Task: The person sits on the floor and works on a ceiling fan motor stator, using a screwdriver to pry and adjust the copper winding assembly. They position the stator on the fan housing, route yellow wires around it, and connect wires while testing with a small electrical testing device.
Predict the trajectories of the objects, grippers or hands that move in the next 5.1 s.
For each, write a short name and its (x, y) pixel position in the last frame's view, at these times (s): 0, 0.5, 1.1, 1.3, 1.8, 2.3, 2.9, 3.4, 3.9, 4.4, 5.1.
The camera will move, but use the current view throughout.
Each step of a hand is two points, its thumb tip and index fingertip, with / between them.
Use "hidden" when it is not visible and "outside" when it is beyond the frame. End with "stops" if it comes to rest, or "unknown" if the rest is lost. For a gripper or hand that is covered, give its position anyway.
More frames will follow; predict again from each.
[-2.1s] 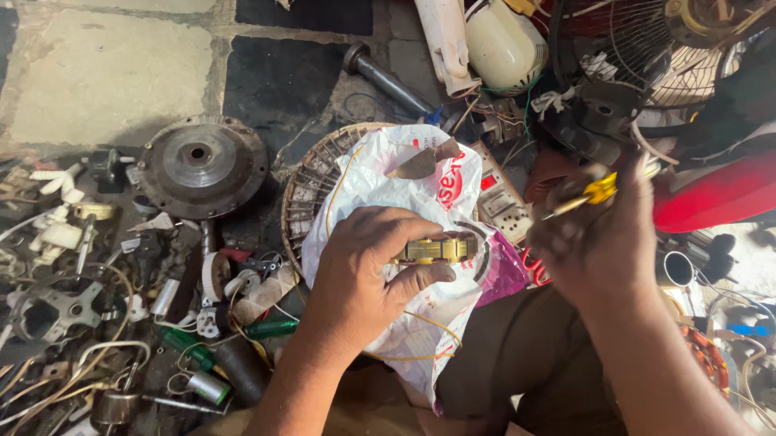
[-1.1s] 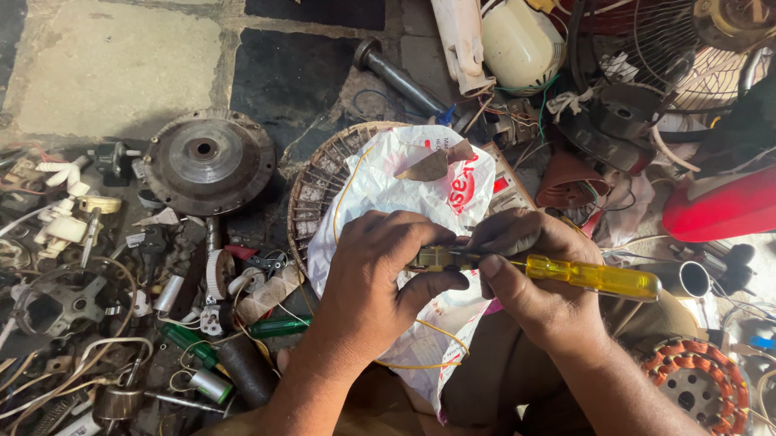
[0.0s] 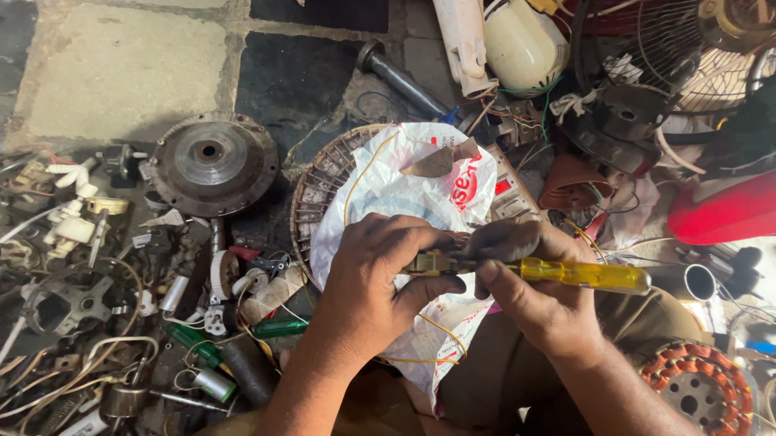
yellow-handled screwdriver: (563, 272) (563, 270) (559, 271) (559, 272) (557, 271) (561, 282) (562, 283) (564, 292) (561, 303) (563, 296) (564, 287)
left hand: (461, 288)/(449, 238) (460, 287)/(452, 238) (458, 282)/(447, 237) (458, 285)/(445, 235) (457, 280)/(444, 235) (459, 281)/(446, 235) (446, 309)/(426, 235) (434, 287)/(419, 245) (443, 283)/(429, 240) stops
right hand: (488, 270)/(499, 269) (490, 267)/(497, 265) (491, 264)/(496, 262) (487, 269)/(497, 265) (488, 265)/(496, 261) (485, 275)/(499, 271) (495, 273)/(500, 269) (479, 285)/(491, 274) (472, 274)/(489, 265) (471, 284)/(490, 277) (472, 276)/(488, 269)

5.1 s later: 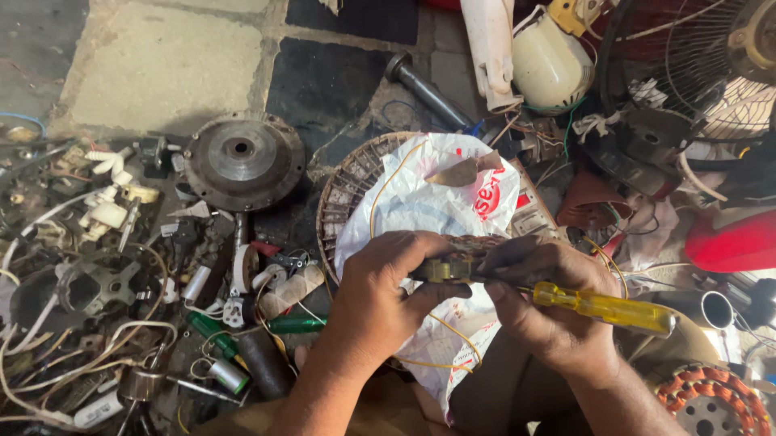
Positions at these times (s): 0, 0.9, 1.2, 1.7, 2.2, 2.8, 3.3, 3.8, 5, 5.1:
copper-wound fan stator with yellow leads: (453, 263) (467, 266) (466, 264) (465, 263) (466, 261) (463, 260) (459, 250) (476, 257) (443, 280) (440, 283)
yellow-handled screwdriver: (582, 303) (605, 276) (601, 273) (597, 292) (593, 289) (591, 295) (555, 301) (596, 329) (545, 340) (537, 345)
left hand: (460, 289)/(450, 245) (470, 296)/(456, 253) (476, 293)/(462, 255) (475, 289)/(460, 250) (468, 290)/(459, 248) (472, 292)/(456, 249) (466, 284)/(438, 214) (447, 296)/(456, 258) (363, 255)/(367, 237) (396, 306)/(399, 265)
right hand: (489, 286)/(506, 281) (526, 266)/(531, 269) (517, 265)/(524, 269) (513, 275)/(522, 277) (514, 272)/(523, 271) (515, 272)/(525, 273) (500, 268)/(521, 246) (524, 306)/(560, 295) (485, 331)/(516, 295) (479, 339)/(510, 300)

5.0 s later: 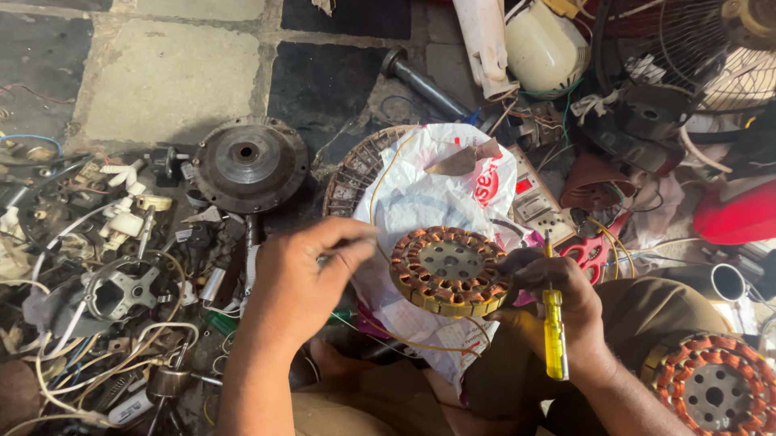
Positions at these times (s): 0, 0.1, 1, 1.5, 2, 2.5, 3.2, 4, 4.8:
copper-wound fan stator with yellow leads: (450, 269) (448, 272) (441, 276) (438, 274) (433, 274) (435, 241) (450, 246) (458, 245) (466, 240)
yellow-handled screwdriver: (554, 321) (546, 326) (538, 336) (522, 334) (521, 334) (535, 276) (552, 286) (561, 281) (615, 389)
left hand: (370, 248)/(372, 230) (404, 295)/(404, 255) (375, 235)/(370, 236) (428, 307)/(435, 291) (393, 264)/(387, 258) (367, 238)/(411, 234) (395, 225)/(392, 225) (409, 238)/(403, 209) (442, 264)/(434, 226)
right hand: (494, 317)/(523, 279) (489, 325)/(516, 284) (480, 331)/(511, 292) (465, 330)/(496, 293) (462, 331)/(495, 293) (476, 273)/(507, 242) (490, 289)/(522, 248) (499, 285)/(530, 243) (554, 326)/(535, 308)

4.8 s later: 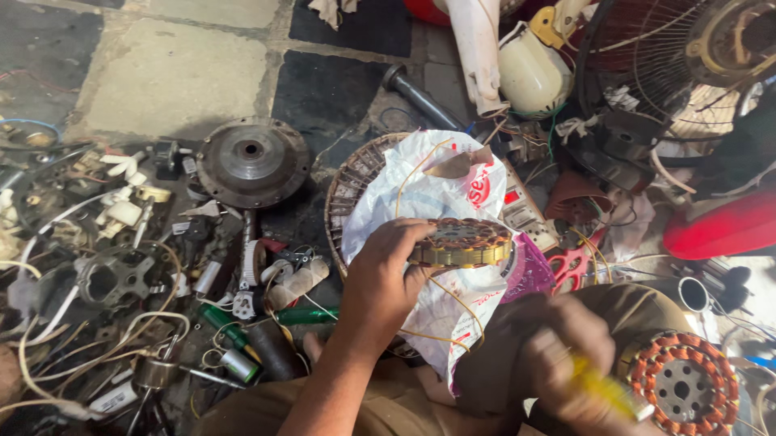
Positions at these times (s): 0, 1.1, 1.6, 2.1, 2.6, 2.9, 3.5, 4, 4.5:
copper-wound fan stator with yellow leads: (458, 242) (460, 242) (460, 240) (458, 239) (456, 238) (455, 238) (450, 239) (437, 232) (438, 230)
yellow-handled screwdriver: (594, 383) (572, 304) (578, 280) (579, 270) (573, 273) (573, 278) (560, 274) (554, 349) (546, 406)
left hand: (434, 266)/(429, 227) (432, 265)/(433, 226) (431, 265)/(435, 226) (433, 263)/(436, 226) (425, 261)/(433, 222) (425, 262)/(433, 223) (419, 261)/(429, 222) (419, 250)/(411, 219) (419, 247)/(414, 215)
right hand: (539, 324)/(521, 308) (494, 278)/(509, 266) (498, 266)/(509, 257) (498, 260)/(509, 254) (490, 260)/(497, 253) (490, 262)/(501, 254) (481, 260)/(492, 252) (483, 346)/(492, 342) (490, 398)/(498, 398)

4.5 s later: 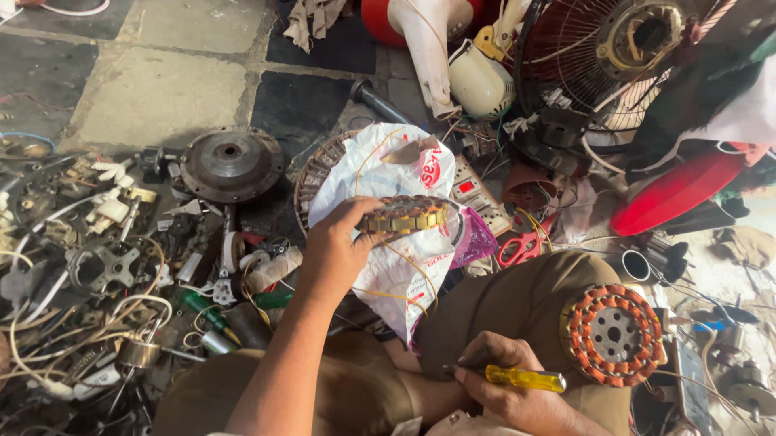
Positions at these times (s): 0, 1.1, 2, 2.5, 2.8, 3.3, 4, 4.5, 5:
copper-wound fan stator with yellow leads: (401, 216) (396, 235) (394, 235) (384, 230) (384, 230) (384, 229) (386, 231) (421, 268) (435, 340)
yellow-handled screwdriver: (512, 377) (497, 269) (488, 262) (494, 265) (493, 264) (492, 262) (493, 262) (508, 276) (493, 324)
left hand: (385, 233)/(378, 202) (366, 250)/(361, 203) (340, 245)/(361, 196) (322, 238)/(337, 195) (323, 239)/(338, 194) (322, 238)/(338, 193) (319, 237)/(338, 195) (364, 255)/(371, 231) (381, 329)/(386, 304)
right hand: (461, 375)/(469, 374) (460, 265)/(447, 252) (456, 258)/(442, 253) (458, 263)/(439, 246) (459, 263)/(440, 245) (456, 261)/(439, 244) (457, 260)/(437, 242) (491, 283)/(477, 283) (468, 338)/(460, 326)

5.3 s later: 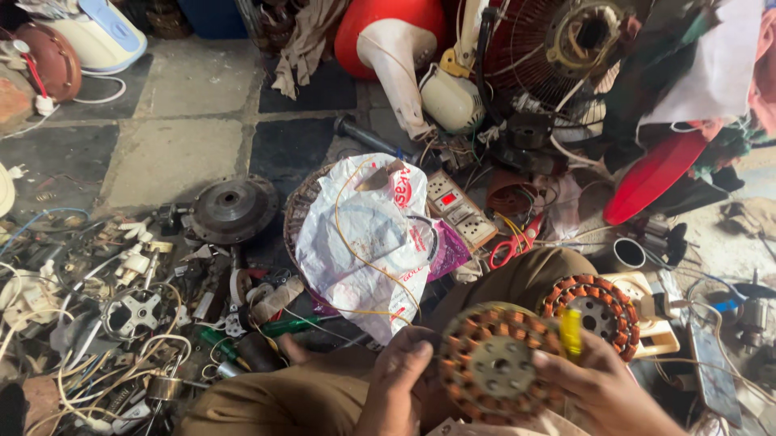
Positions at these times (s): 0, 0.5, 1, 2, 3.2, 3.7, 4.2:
copper-wound fan stator with yellow leads: (500, 363) (537, 328) (615, 290) (331, 276) (256, 176) (251, 213) (228, 294)
yellow-handled screwdriver: (571, 337) (615, 312) (709, 298) (384, 243) (305, 152) (298, 184) (230, 252)
white plastic bag with red print: (365, 242) (372, 243) (291, 212) (203, 304) (193, 301) (189, 308) (189, 308)
left hand: (425, 338)/(433, 328) (327, 248)/(296, 247) (193, 233)/(163, 233) (176, 305)/(159, 324) (308, 360)/(303, 284) (284, 346)/(282, 329) (298, 334)/(293, 316)
right hand: (547, 360)/(539, 343) (583, 326)/(580, 310) (668, 296)/(659, 286) (361, 261)/(367, 260) (279, 164)/(288, 166) (277, 199)/(281, 197) (214, 283)/(224, 276)

